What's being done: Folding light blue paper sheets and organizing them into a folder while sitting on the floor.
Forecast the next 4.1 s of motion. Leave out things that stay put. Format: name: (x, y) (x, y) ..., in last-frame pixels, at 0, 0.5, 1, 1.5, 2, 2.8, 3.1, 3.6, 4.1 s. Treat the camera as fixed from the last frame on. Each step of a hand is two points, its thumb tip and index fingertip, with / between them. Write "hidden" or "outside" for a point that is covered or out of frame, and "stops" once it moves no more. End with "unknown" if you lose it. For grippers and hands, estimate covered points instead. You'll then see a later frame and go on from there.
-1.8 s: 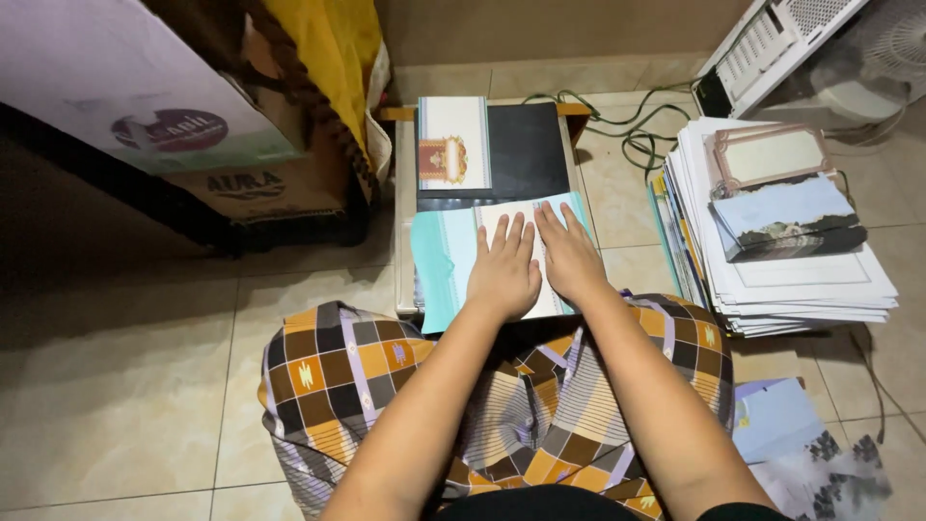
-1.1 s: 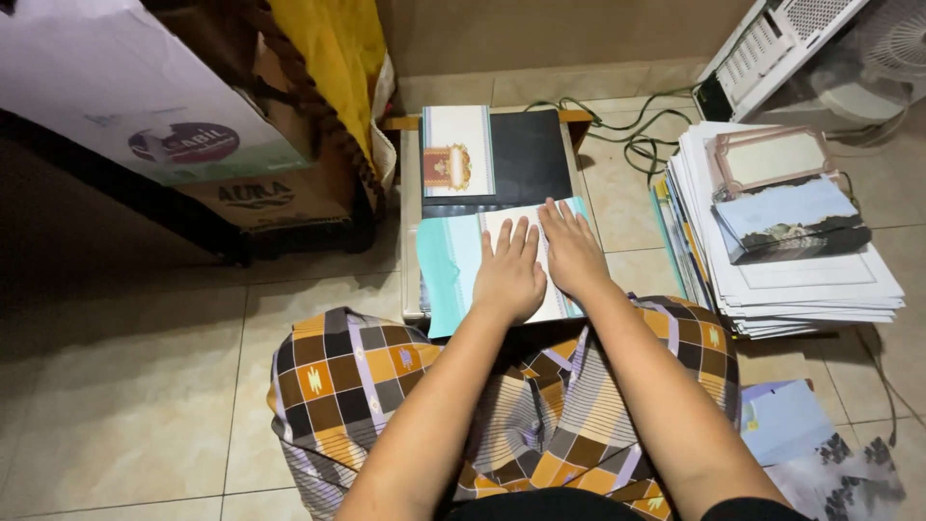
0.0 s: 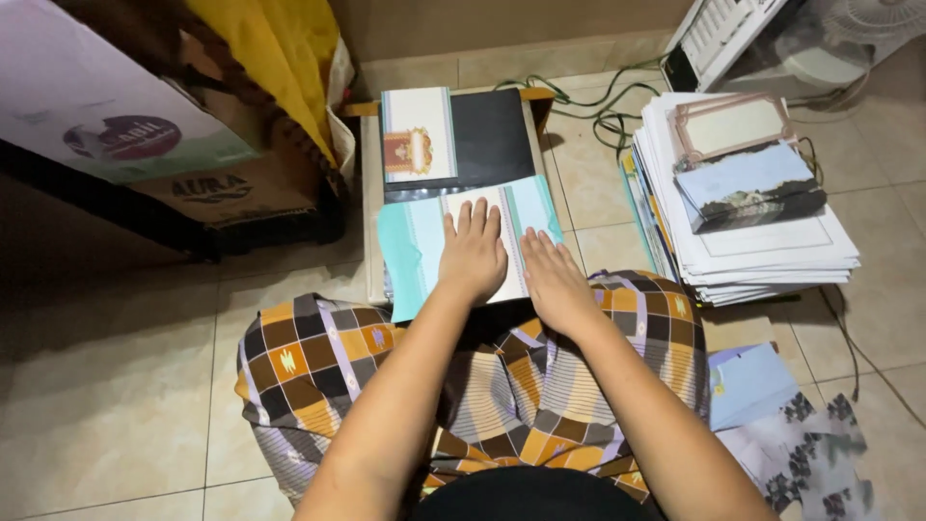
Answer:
light blue and cream invitation sheet: (492, 246) (495, 243) (499, 249) (499, 249) (496, 249) (498, 245) (493, 247) (500, 245) (479, 273)
left hand: (497, 243)/(494, 212) (500, 243)/(499, 216) (505, 245)/(498, 215) (504, 243)/(499, 214) (501, 241)/(497, 212) (501, 239)/(492, 208) (498, 239)/(490, 208) (509, 247)/(503, 217) (507, 338)/(507, 293)
right hand: (529, 271)/(522, 238) (527, 262)/(514, 232) (529, 265)/(517, 234) (529, 262)/(517, 231) (523, 237)/(511, 209) (527, 255)/(514, 226) (517, 222)/(506, 194) (524, 224)/(512, 198) (545, 205)/(527, 187)

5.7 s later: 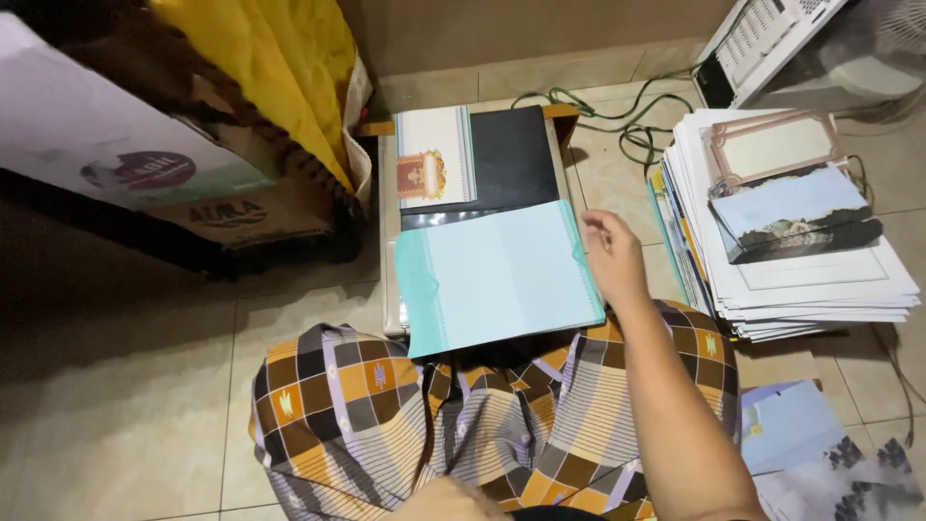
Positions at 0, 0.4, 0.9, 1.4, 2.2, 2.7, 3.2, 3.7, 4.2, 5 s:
light blue and cream invitation sheet: (501, 275) (498, 297) (514, 293) (539, 296) (534, 278) (537, 274) (518, 277) (518, 300) (533, 289) (546, 285)
left hand: outside (520, 296)/(507, 298) (521, 249)/(520, 218) (510, 248)/(521, 248) (484, 259)/(474, 215) (514, 260)/(519, 230) (519, 256)/(521, 226) (518, 260)/(509, 225) stops
right hand: (592, 233)/(583, 216) (580, 268)/(596, 254) (568, 278)/(602, 253) (570, 335)/(541, 278) (527, 283)/(528, 256) (516, 335)/(527, 257) (542, 283)/(528, 251) (542, 273)/(518, 241) (546, 268)/(526, 233) (537, 247)/(511, 210)

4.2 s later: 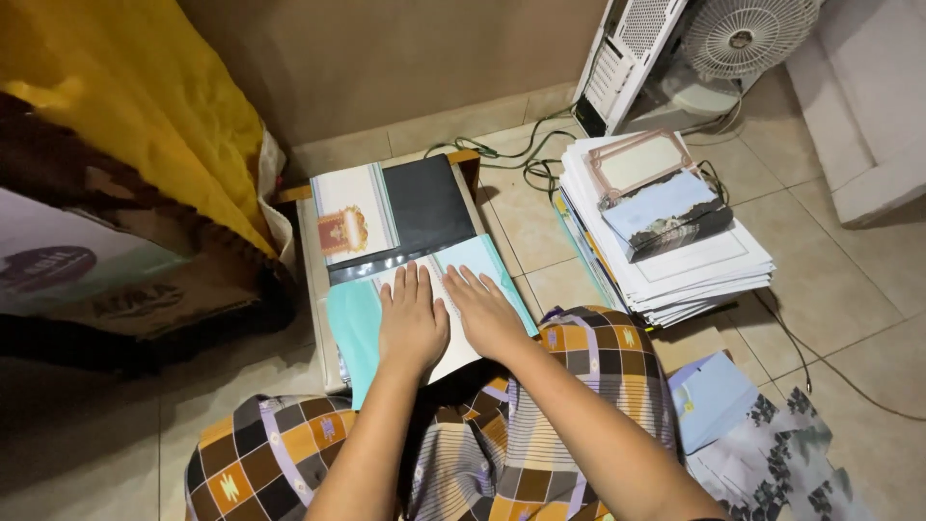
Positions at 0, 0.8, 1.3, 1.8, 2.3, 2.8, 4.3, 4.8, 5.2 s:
left hand: (439, 302)/(423, 272) (436, 298)/(424, 269) (438, 296)/(424, 268) (435, 295)/(424, 268) (432, 294)/(423, 265) (445, 301)/(432, 271) (444, 281)/(437, 257) (433, 280)/(425, 254) (431, 282)/(420, 255)
right hand: (467, 305)/(443, 277) (456, 287)/(425, 258) (471, 312)/(450, 281) (471, 314)/(437, 288) (457, 284)/(433, 253) (454, 290)/(437, 259) (472, 314)/(455, 288) (484, 333)/(449, 309) (470, 313)/(448, 286)

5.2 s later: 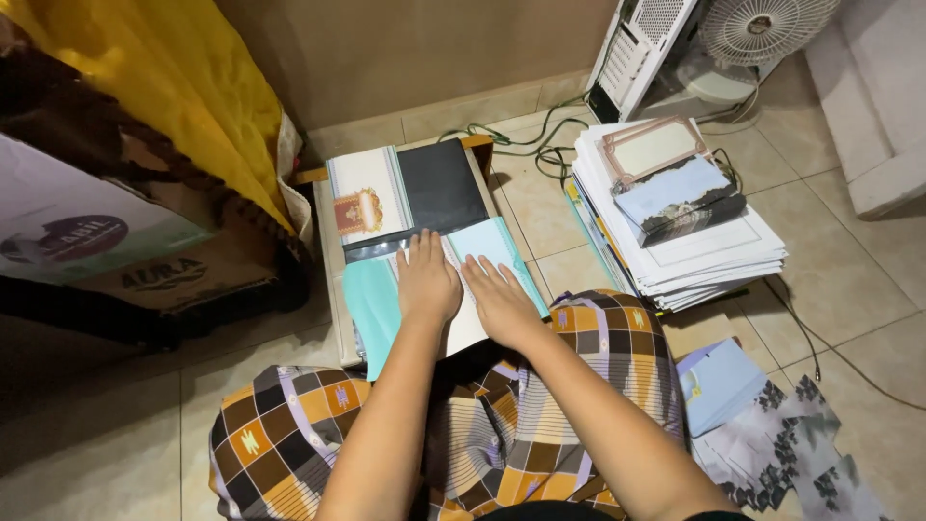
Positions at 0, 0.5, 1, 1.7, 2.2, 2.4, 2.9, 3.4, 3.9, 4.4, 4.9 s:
left hand: (444, 262)/(434, 236) (442, 258)/(425, 238) (444, 260)/(425, 240) (441, 260)/(426, 240) (440, 260)/(426, 239) (439, 259)/(424, 240) (451, 263)/(444, 238) (451, 261)/(447, 237) (449, 260)/(440, 239) (446, 259)/(441, 239) (455, 269)/(452, 246)
right hand: (483, 293)/(462, 267) (469, 265)/(453, 241) (472, 272)/(457, 247) (467, 262)/(435, 238) (472, 270)/(448, 243) (467, 262)/(448, 236) (469, 266)/(455, 242) (490, 293)/(471, 267) (486, 294)/(469, 269) (472, 269)/(450, 242) (475, 274)/(456, 247)

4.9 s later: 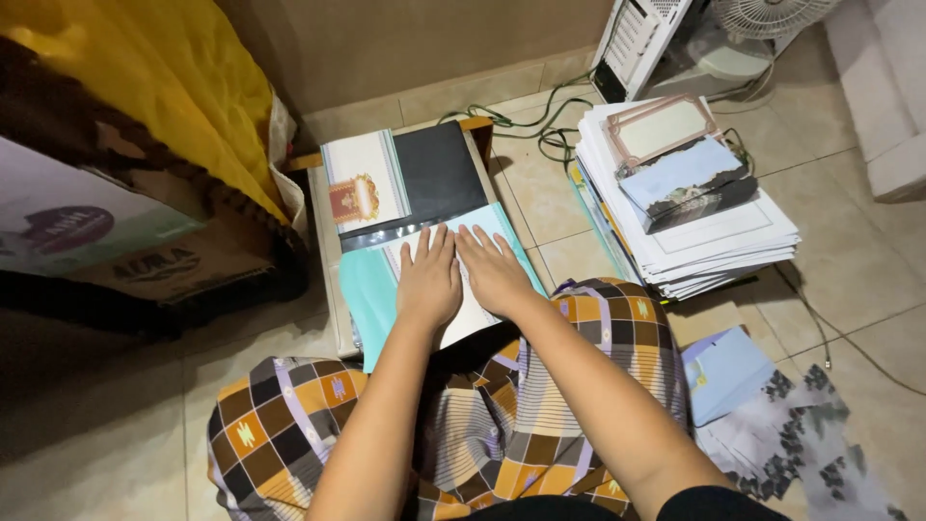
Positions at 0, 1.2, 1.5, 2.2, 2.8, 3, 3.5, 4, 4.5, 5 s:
light blue and cream invitation sheet: (435, 287) (433, 287) (439, 286) (447, 264) (431, 288) (433, 289) stops
left hand: (454, 261)/(452, 236) (452, 280)/(454, 249) (445, 281)/(451, 238) (413, 261)/(398, 244) (461, 274)/(455, 234) (475, 281)/(467, 251) stops
right hand: (476, 265)/(456, 237) (505, 330)/(485, 300) (492, 312)/(501, 269) (500, 274)/(505, 254) (489, 296)/(486, 279) (481, 294)/(485, 302) (511, 301)/(480, 271) (497, 288)/(479, 258) (479, 251)/(466, 226) (490, 270)/(462, 237)

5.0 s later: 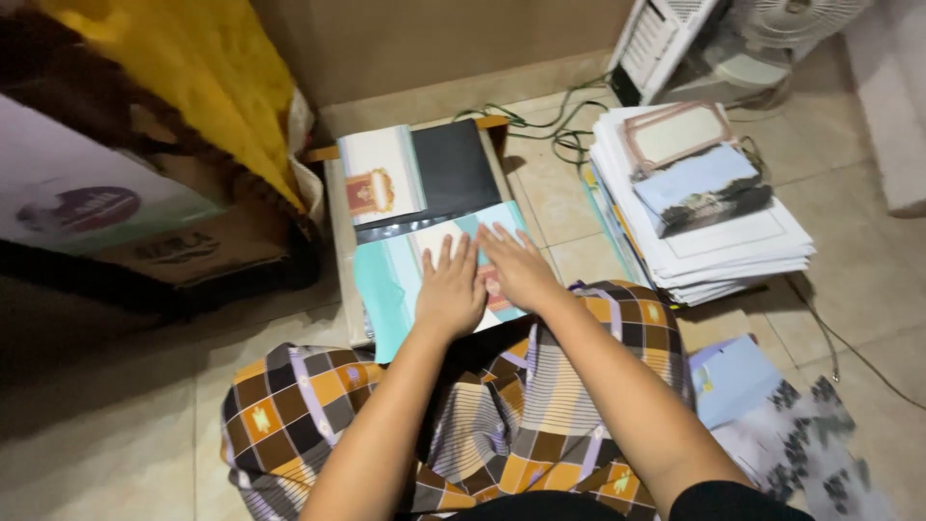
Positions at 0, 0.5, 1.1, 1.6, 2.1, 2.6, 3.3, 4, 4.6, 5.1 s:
left hand: (481, 279)/(475, 244) (486, 260)/(473, 229) (487, 263)/(482, 233) (478, 277)/(469, 244) (467, 273)/(460, 239) (465, 268)/(458, 237) (461, 266)/(463, 248) (490, 265)/(493, 250) (476, 265)/(471, 239) (478, 267)/(473, 240)
right hand: (502, 268)/(475, 233) (510, 296)/(495, 267) (512, 288)/(495, 258) (517, 300)/(496, 269) (502, 271)/(475, 239) (497, 256)/(477, 224) (487, 315)/(501, 270) (521, 314)/(524, 261) (509, 304)/(507, 268) (512, 303)/(489, 269)

